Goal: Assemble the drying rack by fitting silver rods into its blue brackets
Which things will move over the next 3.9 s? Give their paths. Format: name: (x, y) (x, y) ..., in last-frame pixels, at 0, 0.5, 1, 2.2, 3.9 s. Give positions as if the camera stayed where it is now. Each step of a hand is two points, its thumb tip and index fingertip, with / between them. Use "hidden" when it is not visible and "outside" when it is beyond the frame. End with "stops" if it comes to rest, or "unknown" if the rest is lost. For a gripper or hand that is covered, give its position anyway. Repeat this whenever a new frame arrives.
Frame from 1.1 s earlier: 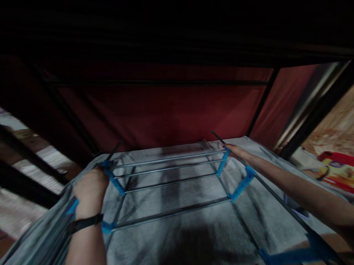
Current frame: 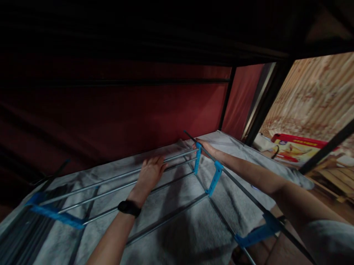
drying rack frame with blue brackets: (149, 179) (147, 178) (152, 179) (144, 183) (145, 177)
left hand: (165, 164)/(164, 157) (164, 163)/(164, 161) (164, 163)/(164, 162) (13, 232)/(20, 229) (95, 184)/(91, 174)
right hand: (194, 140)/(194, 146) (193, 144)/(193, 147) (192, 142)/(193, 147) (122, 176)/(124, 173) (190, 128)/(187, 130)

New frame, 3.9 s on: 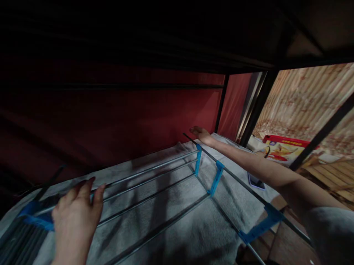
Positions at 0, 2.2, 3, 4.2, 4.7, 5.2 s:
left hand: (101, 187)/(93, 177) (67, 232)/(35, 237) (67, 224)/(59, 220) unknown
right hand: (191, 130)/(188, 132) (135, 206)/(120, 204) (128, 196)/(128, 199) (196, 178)/(195, 172) (199, 179)/(198, 175) (199, 179)/(199, 176)

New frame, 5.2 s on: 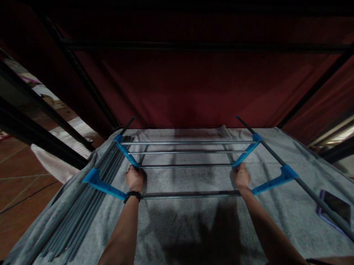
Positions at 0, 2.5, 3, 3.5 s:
left hand: (140, 170)/(137, 169) (133, 160)/(128, 151) (135, 161)/(126, 152) (141, 169)/(131, 160)
right hand: (237, 170)/(237, 166) (241, 155)/(242, 147) (240, 155)/(244, 147) (236, 160)/(246, 151)

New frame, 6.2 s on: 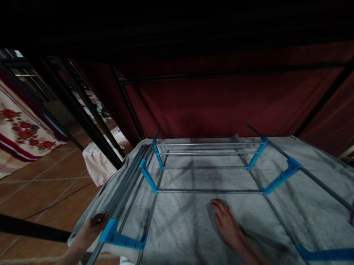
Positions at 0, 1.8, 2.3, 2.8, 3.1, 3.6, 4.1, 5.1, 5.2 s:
drying rack frame with blue brackets: (206, 154) (206, 154) (206, 154) (206, 154) (206, 154) (206, 154) (206, 154) (198, 154) (199, 152)
silver rod: hidden (201, 208) (222, 189) (208, 199) (212, 203) (211, 202) (214, 194) stops
right hand: (219, 216)/(209, 206) (239, 187)/(236, 183) (247, 184)/(247, 184) (248, 197)/(247, 196) (252, 210)/(250, 212) (237, 209)/(234, 208) (240, 186)/(238, 181) (251, 158)/(254, 152) (251, 157)/(255, 152)

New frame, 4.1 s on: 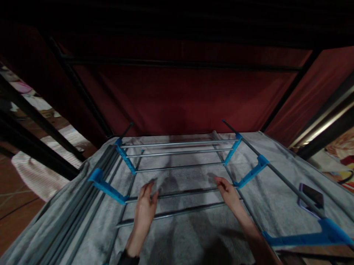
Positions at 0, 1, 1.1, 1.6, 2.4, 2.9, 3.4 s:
right hand: (217, 185)/(215, 180) (227, 155)/(230, 149) (228, 154)/(230, 149) stops

